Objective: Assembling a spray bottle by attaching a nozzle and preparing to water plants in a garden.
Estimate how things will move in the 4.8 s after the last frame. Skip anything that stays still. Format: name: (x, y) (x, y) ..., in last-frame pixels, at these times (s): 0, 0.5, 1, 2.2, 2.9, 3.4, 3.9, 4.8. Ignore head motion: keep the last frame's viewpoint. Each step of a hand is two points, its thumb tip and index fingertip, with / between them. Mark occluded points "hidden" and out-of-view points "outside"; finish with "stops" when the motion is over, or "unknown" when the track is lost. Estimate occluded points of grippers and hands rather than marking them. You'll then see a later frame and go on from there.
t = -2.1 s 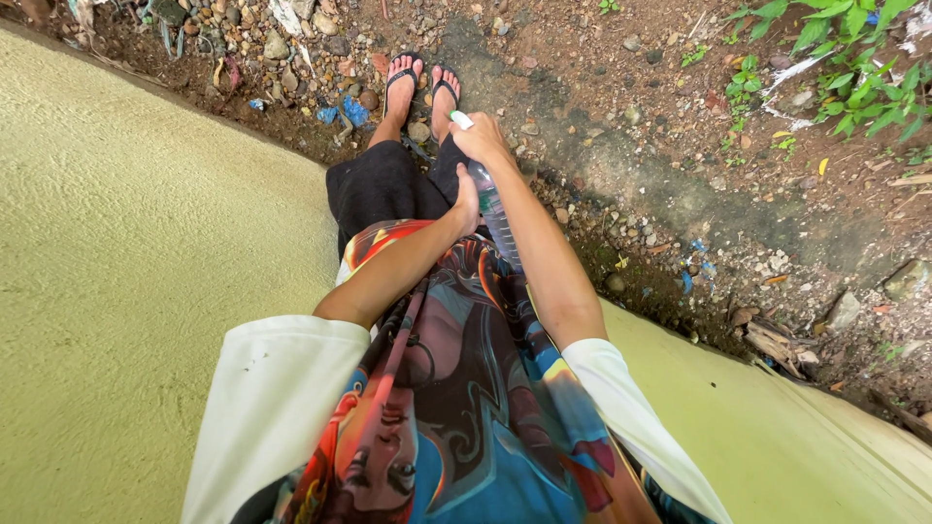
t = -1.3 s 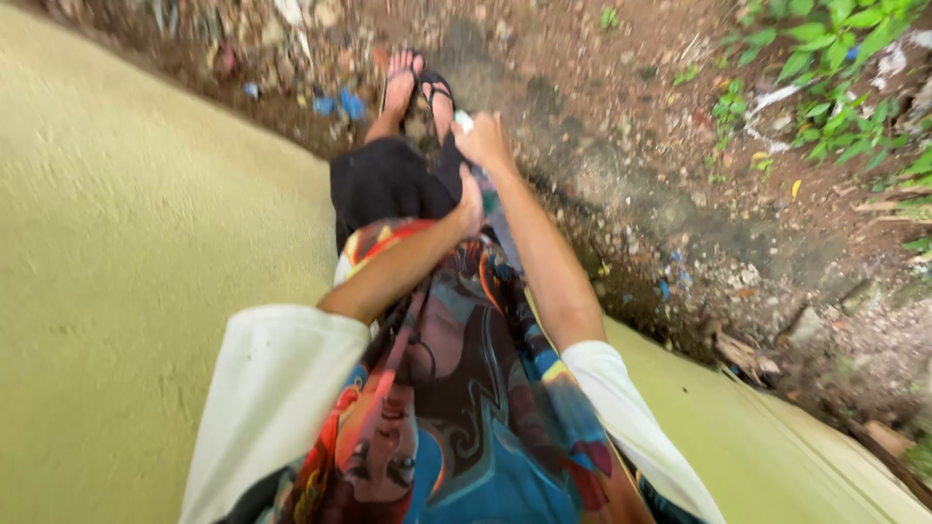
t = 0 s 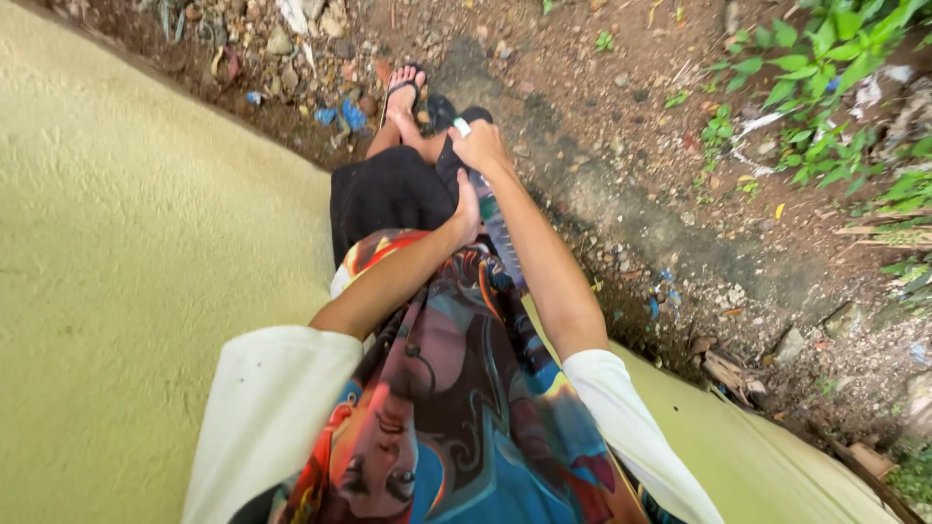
clear purple spray bottle with white and green nozzle: (486, 199) (492, 199) (493, 199) (561, 218) (553, 190) (534, 188) (560, 198) (561, 227)
left hand: (460, 167)/(496, 181) (466, 170)/(485, 185) (468, 169)/(483, 183) (556, 176)/(556, 184) (535, 150)/(546, 165) (527, 148)/(542, 147) (633, 181)/(659, 128) (618, 239)/(640, 177)
right hand: (451, 127)/(465, 134) (459, 131)/(469, 138) (458, 129)/(470, 135) (608, 141)/(599, 152) (613, 156)/(610, 149) (591, 138)/(587, 137) (614, 142)/(625, 137) (589, 182)/(609, 182)

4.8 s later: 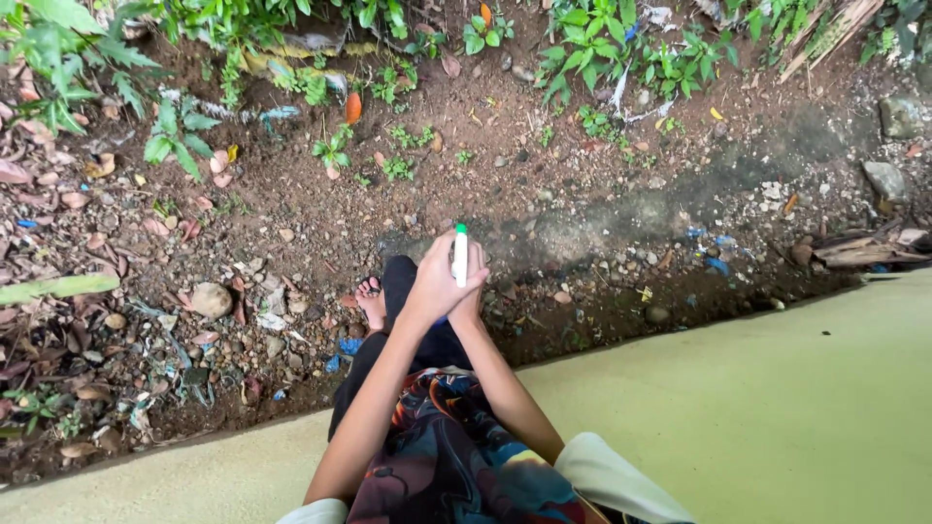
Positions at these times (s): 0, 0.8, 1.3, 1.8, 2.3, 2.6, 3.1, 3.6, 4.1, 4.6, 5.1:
clear purple spray bottle with white and green nozzle: (451, 298) (443, 298) (443, 294) (447, 295) (454, 300) (452, 302) (452, 326) (450, 328) (448, 303) (450, 310) (444, 314)
left hand: (486, 272)/(457, 231) (476, 263)/(445, 240) (476, 263)/(445, 232) (484, 273)/(460, 249) (487, 285)/(468, 252) (482, 287)/(459, 247) (484, 313)/(461, 277) (492, 328)/(460, 282) (505, 320)/(464, 249) (506, 323)/(465, 253) (504, 327)/(462, 256)
right hand: (443, 259)/(454, 248) (435, 253)/(444, 248) (434, 253)/(443, 250) (444, 264)/(457, 256) (450, 275)/(464, 271) (447, 276)/(461, 269) (443, 291)/(457, 284) (444, 287)/(456, 279) (484, 257)/(492, 248) (422, 271)/(431, 261) (422, 285)/(431, 274)

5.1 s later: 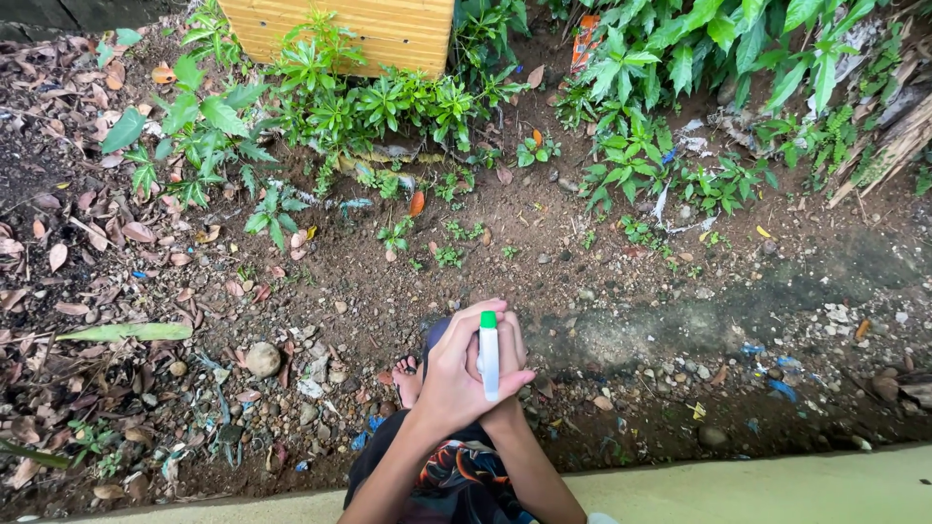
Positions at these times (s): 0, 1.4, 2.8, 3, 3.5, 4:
clear purple spray bottle with white and green nozzle: (479, 364) (431, 375) (380, 364) (377, 355) (382, 358) (397, 352)
left hand: (531, 379)/(499, 310) (429, 350)/(422, 335) (346, 330)/(346, 327) (339, 312)/(342, 312) (348, 309)/(357, 313) (367, 319)/(378, 313)
right hand: (462, 339)/(471, 331) (422, 386)/(420, 310) (433, 343)/(400, 355) (425, 350)/(396, 354) (426, 347)/(395, 352) (441, 328)/(414, 327)

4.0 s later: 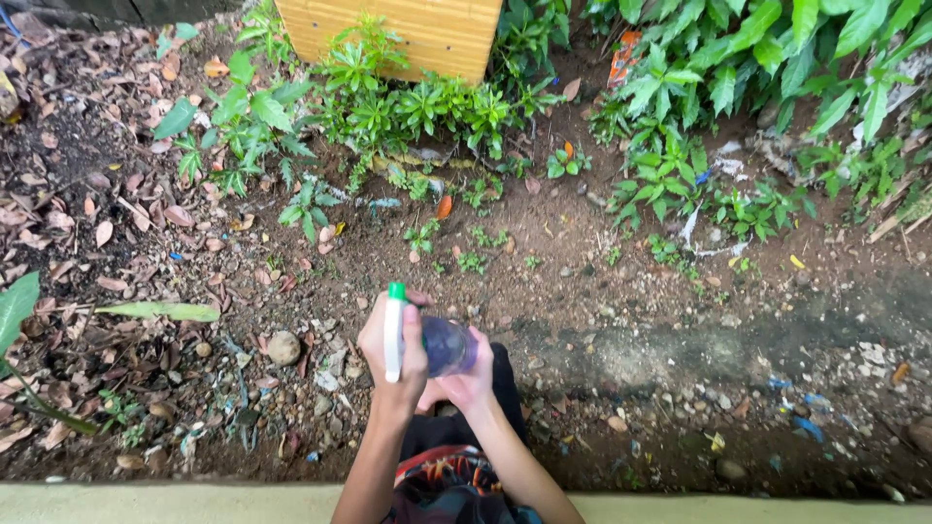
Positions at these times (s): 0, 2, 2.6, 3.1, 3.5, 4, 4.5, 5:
clear purple spray bottle with white and green nozzle: (431, 344) (441, 309) (425, 286) (471, 326) (521, 349) (503, 344) (511, 341) (501, 335)
left hand: (412, 305)/(421, 301) (415, 270)/(422, 268) (417, 256)/(419, 257) (456, 293)/(458, 284) (519, 324)/(518, 317) (505, 313)/(506, 307) (518, 310)/(515, 305) (501, 297)/(504, 296)

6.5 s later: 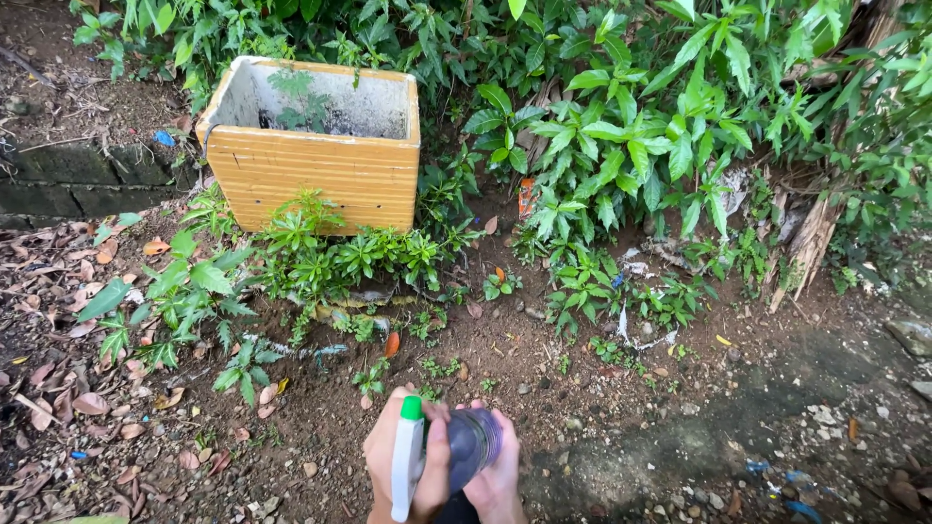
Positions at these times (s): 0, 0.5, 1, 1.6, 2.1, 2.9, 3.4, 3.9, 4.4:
clear purple spray bottle with white and green nozzle: (453, 447) (453, 449) (442, 449) (447, 456) (436, 457) (342, 508) outside (357, 523) outside
left hand: (437, 420)/(432, 406) (434, 418)/(432, 413) (421, 432)/(422, 428) (413, 447)/(416, 443) (394, 445)/(406, 436) (283, 447)/(299, 452) (279, 476)/(293, 474) (313, 465)/(320, 472) (274, 464)/(291, 474)
right hand: (497, 410)/(476, 404) (492, 413)/(471, 409) (496, 406)/(473, 401) (508, 399)/(486, 391) (507, 404)/(485, 398) (411, 489)/(383, 500) (399, 497)/(366, 510) (403, 509)/(369, 523) outside

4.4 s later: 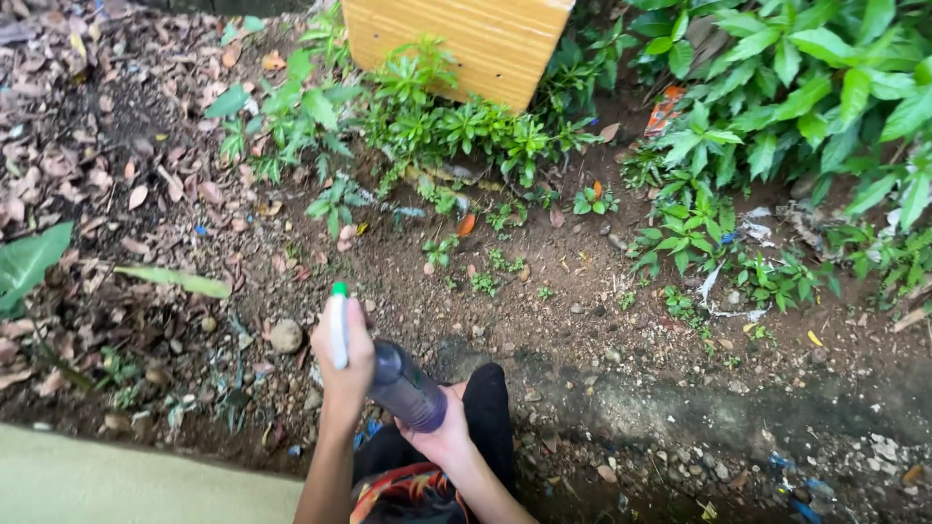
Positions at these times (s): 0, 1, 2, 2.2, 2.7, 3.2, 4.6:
clear purple spray bottle with white and green nozzle: (386, 373) (376, 384) (515, 429) (522, 418) (537, 432) (539, 427) (506, 402)
left hand: (354, 305)/(366, 318) (340, 312)/(353, 325) (548, 390)/(539, 379) (552, 415)/(543, 360) (547, 462)/(549, 408) (550, 461)/(552, 413) (527, 418)/(513, 379)
right hand: (436, 385)/(415, 385) (428, 404)/(401, 404) (515, 394)/(549, 367) (519, 393)/(548, 366) (565, 386)/(561, 394) (572, 387)/(568, 397) (524, 343)/(523, 353)

